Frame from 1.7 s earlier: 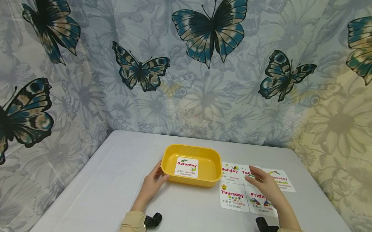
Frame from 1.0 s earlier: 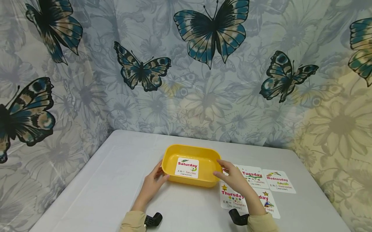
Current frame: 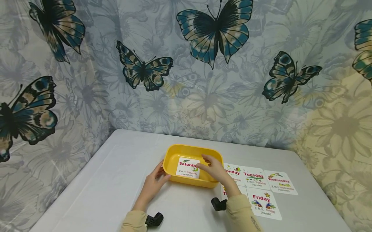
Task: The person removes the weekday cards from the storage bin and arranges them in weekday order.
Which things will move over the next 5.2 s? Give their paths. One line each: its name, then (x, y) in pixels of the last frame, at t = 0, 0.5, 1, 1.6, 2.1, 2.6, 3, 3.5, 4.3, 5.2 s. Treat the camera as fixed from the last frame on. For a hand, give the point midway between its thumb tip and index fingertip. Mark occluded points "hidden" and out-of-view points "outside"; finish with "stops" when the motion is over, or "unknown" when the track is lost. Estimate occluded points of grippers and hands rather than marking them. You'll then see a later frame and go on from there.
Saturday flashcard: (188, 168) (188, 168) (188, 168) (188, 168) (189, 168) (189, 167) (190, 167) (190, 166) (189, 167) (193, 161)
right hand: (204, 160) (202, 159) (201, 163) (201, 165) (200, 167) (201, 168) (202, 165) (203, 162) (203, 164) (208, 156)

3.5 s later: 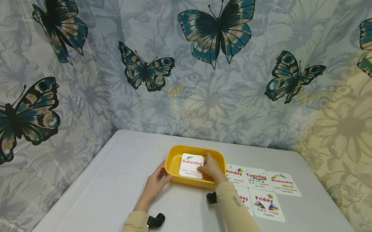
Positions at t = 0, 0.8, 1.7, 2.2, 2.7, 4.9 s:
Saturday flashcard: (192, 166) (191, 168) (195, 162) (200, 159) (212, 166) hidden
right hand: (205, 163) (204, 164) (209, 156) (216, 154) (230, 160) unknown

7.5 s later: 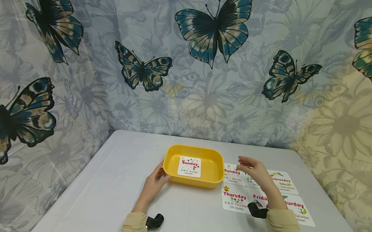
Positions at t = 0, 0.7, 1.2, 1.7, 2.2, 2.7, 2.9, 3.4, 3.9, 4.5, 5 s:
Sunday flashcard: (189, 167) (189, 167) (189, 167) (189, 167) (189, 167) (189, 167) (190, 167) (190, 168) (191, 166) (194, 159) (196, 161)
right hand: (243, 161) (211, 159) (203, 161) (201, 162) (201, 164) (202, 166) (201, 167) (201, 168) (203, 164) (207, 154) (211, 155)

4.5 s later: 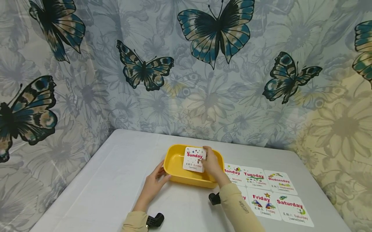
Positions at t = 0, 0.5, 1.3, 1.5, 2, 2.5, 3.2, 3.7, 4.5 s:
Sunday flashcard: (195, 159) (196, 161) (217, 189) (221, 197) (235, 219) (240, 228) stops
right hand: (208, 154) (211, 155) (231, 181) (236, 188) (247, 208) (254, 220) (252, 222) (251, 222) (250, 220)

